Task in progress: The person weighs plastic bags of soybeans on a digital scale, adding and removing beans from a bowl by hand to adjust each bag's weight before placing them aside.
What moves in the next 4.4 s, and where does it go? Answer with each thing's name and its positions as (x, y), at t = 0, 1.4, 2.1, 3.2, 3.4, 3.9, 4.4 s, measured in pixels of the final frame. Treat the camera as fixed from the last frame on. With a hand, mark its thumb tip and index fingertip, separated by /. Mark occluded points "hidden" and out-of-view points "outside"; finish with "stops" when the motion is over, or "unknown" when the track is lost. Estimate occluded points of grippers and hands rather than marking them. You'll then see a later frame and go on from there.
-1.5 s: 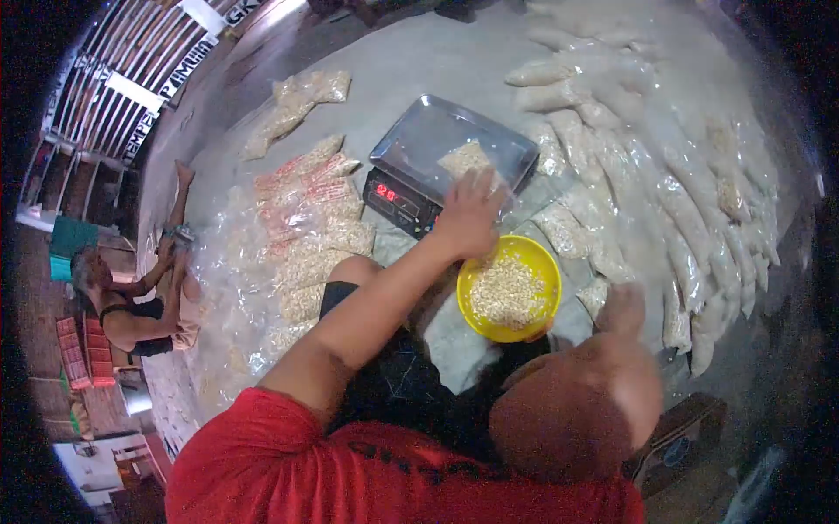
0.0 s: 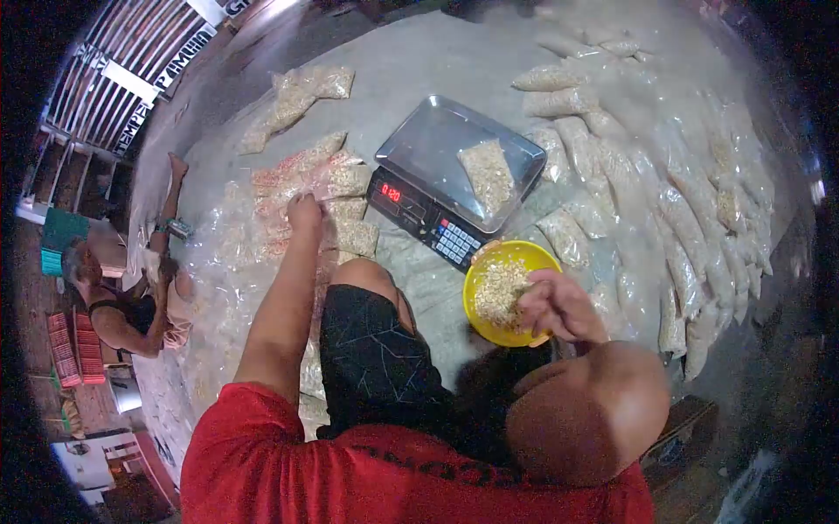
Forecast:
yellow bowl of soybeans: (514, 293) (514, 293) (514, 293) (527, 275) stops
clear bag of soybeans: (488, 176) (492, 166) (489, 173) (488, 179) (488, 179) (489, 176) (392, 192)
clear bag of soybeans: (564, 238) (564, 238) (564, 238) (564, 238) (564, 238) (564, 238) (588, 243)
left hand: (313, 192)/(316, 190) (494, 185)/(498, 176) (489, 181)/(490, 178) (496, 295)/(484, 294) (472, 283)/(461, 267) (483, 236)/(496, 222) (357, 147)/(364, 144)
right hand: (544, 287)/(525, 281) (488, 228)/(495, 215) (489, 238)/(503, 239) (570, 252)/(576, 247) (555, 271)/(562, 259) (601, 260)/(608, 271) (613, 238)/(613, 240)

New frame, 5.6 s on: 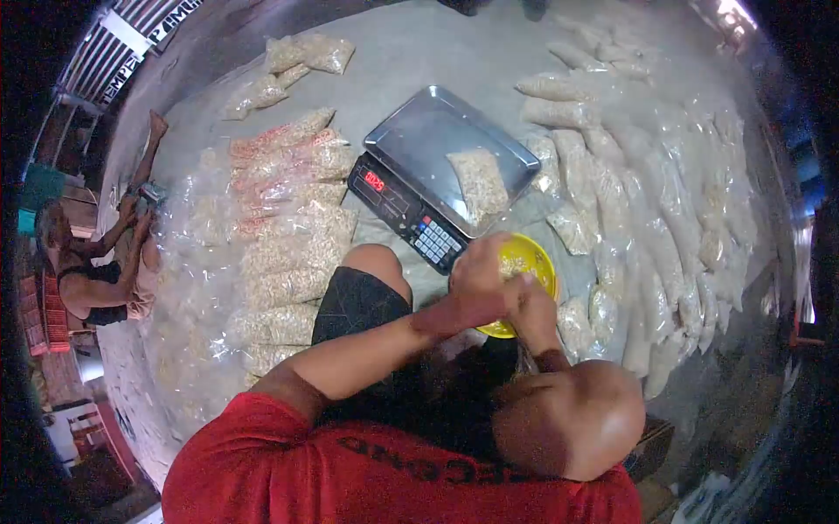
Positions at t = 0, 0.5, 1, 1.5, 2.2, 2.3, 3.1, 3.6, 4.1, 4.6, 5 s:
clear bag of soybeans: (480, 183) (480, 183) (480, 183) (480, 183) (482, 179) (483, 177) (481, 182) (481, 182) (481, 178) (360, 203) (339, 225)
clear bag of soybeans: (573, 229) (573, 229) (573, 229) (573, 229) (573, 229) (573, 229) (573, 229) (573, 229) (579, 266) (478, 187) (479, 189)
left hand: (517, 272)/(508, 234) (483, 241)/(481, 215) (491, 237)/(490, 231) (492, 231)/(493, 225) (487, 219)/(487, 211) (491, 221)/(491, 212) (493, 226)/(497, 217) (466, 217)/(465, 209) (486, 219)/(502, 198) (317, 168)/(329, 167) (317, 217)/(304, 209)
right hand: (506, 292)/(513, 279) (496, 285)/(498, 274) (488, 289)/(489, 287) (519, 278)/(511, 273) (503, 214)/(500, 214) (508, 208)/(502, 211) (584, 258)/(577, 268) (614, 198)/(605, 206) (615, 226)/(602, 225) (493, 238)/(490, 249) (513, 290)/(512, 285)

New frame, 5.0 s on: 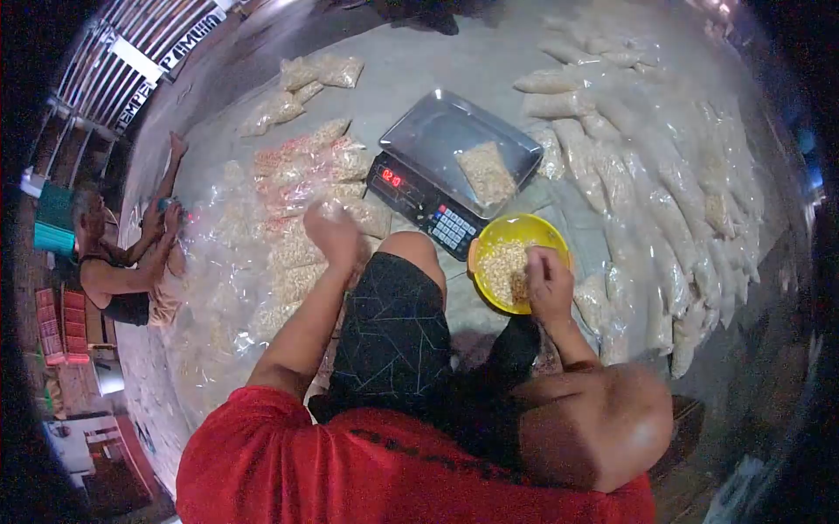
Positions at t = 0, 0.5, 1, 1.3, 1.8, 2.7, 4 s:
clear bag of soybeans: (486, 173) (486, 173) (486, 173) (491, 167) (383, 172) (346, 215) (346, 215)
clear bag of soybeans: (591, 301) (591, 301) (591, 301) (591, 301) (591, 301) (538, 173) (489, 169)
left hand: (340, 209)/(327, 203) (369, 230)/(365, 219) (388, 217)/(380, 200) (492, 220)/(510, 197) (357, 126)/(368, 126) (377, 235)/(379, 222) (519, 222)/(509, 200)
right hand: (525, 256)/(524, 255) (528, 249)/(529, 238) (527, 270)/(532, 255) (617, 291)/(622, 294) (611, 320)/(619, 320) (573, 161)/(573, 161) (512, 285)/(513, 262)

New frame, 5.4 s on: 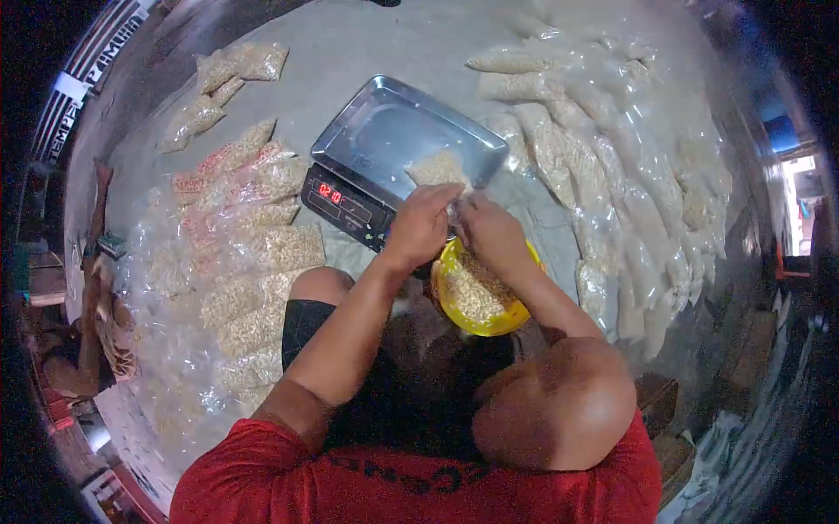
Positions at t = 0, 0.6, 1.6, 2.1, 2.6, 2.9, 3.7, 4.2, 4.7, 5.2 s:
clear bag of soybeans: (440, 174) (443, 186) (444, 189) (444, 189) (410, 183) (299, 284) (284, 250) stops
clear bag of soybeans: (594, 288) (594, 288) (594, 288) (594, 288) (594, 288) (594, 288) (598, 287) (534, 186) (439, 180) (439, 180)
left hand: (441, 207)/(459, 187) (436, 200)/(454, 181) (442, 329)/(442, 313) (463, 291)/(475, 267) (371, 170)/(382, 158) (238, 249)/(245, 249) (331, 270)/(335, 248) (314, 289)/(317, 260) (377, 292)/(371, 273) (509, 292)/(508, 275)
right hand: (461, 223)/(465, 212) (464, 246)/(478, 244) (493, 293)/(500, 283) (501, 298)/(505, 286) (512, 308)/(519, 288) (595, 307)/(616, 305) (616, 293)/(622, 293) (581, 185)/(574, 173) (523, 267)/(528, 253) (497, 304)/(493, 293)

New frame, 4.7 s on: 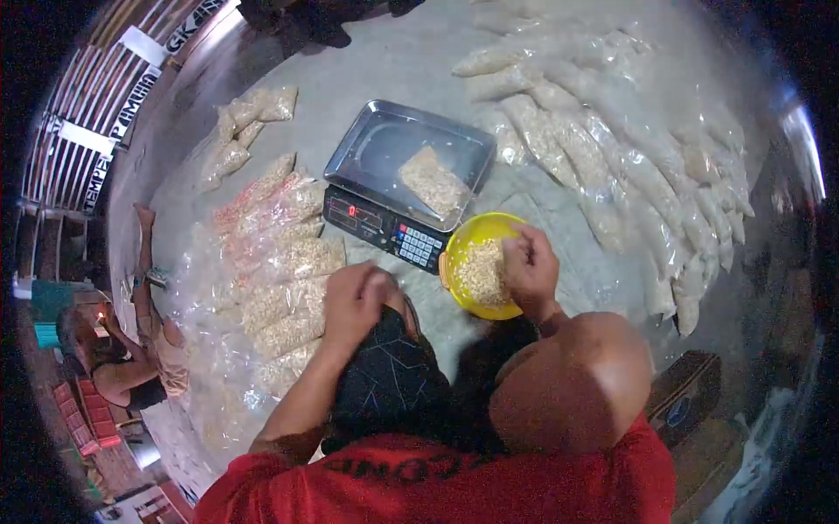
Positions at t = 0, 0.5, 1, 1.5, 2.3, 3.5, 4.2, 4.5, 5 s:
clear bag of soybeans: (433, 181) (433, 181) (433, 181) (431, 178) (433, 179) (433, 179) (328, 150) (294, 143) (303, 175)
left hand: (379, 279)/(373, 264) (503, 269)/(499, 253) (465, 224)/(460, 216) (452, 215)/(453, 209) (450, 213)/(447, 198) (463, 245)/(466, 224) (292, 108)/(290, 109) (268, 141)/(266, 143) (285, 189)/(273, 186)
right hand: (508, 241)/(513, 229) (500, 286)/(497, 276) (498, 263)/(494, 257) (473, 209)/(461, 205) (476, 275)/(476, 266) (612, 281)/(608, 291) (466, 170)/(464, 181) (473, 235)/(470, 230) (488, 276)/(487, 262)

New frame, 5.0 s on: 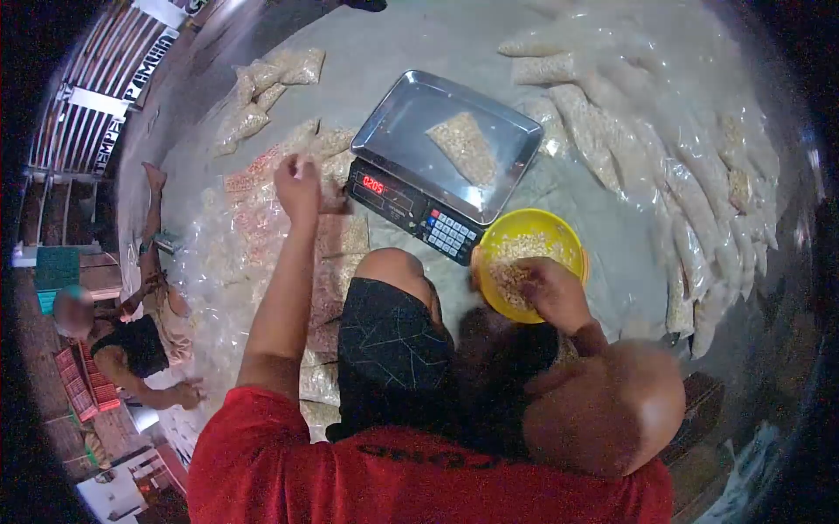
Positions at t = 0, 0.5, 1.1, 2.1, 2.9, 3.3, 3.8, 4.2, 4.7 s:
clear bag of soybeans: (463, 147) (463, 147) (467, 147) (466, 147) (468, 148) (482, 155) stops
clear bag of soybeans: hidden hidden hidden hidden hidden (670, 244) (666, 254) (663, 284) (624, 322)
left hand: (307, 160)/(293, 157) (519, 241)/(512, 217) (496, 193)/(484, 181) (486, 194)/(487, 185) (489, 196)/(489, 186) (495, 204)/(501, 188) (536, 242)/(536, 230) (535, 240)/(534, 228) (541, 258)/(544, 247)
right hand: (526, 281)/(526, 264) (523, 272)/(522, 250) (530, 267)/(526, 263) (508, 272)/(511, 258) (526, 194)/(511, 187) (525, 288)/(528, 276) (664, 257)/(658, 266) (669, 312)/(662, 313) (658, 318)/(654, 322)

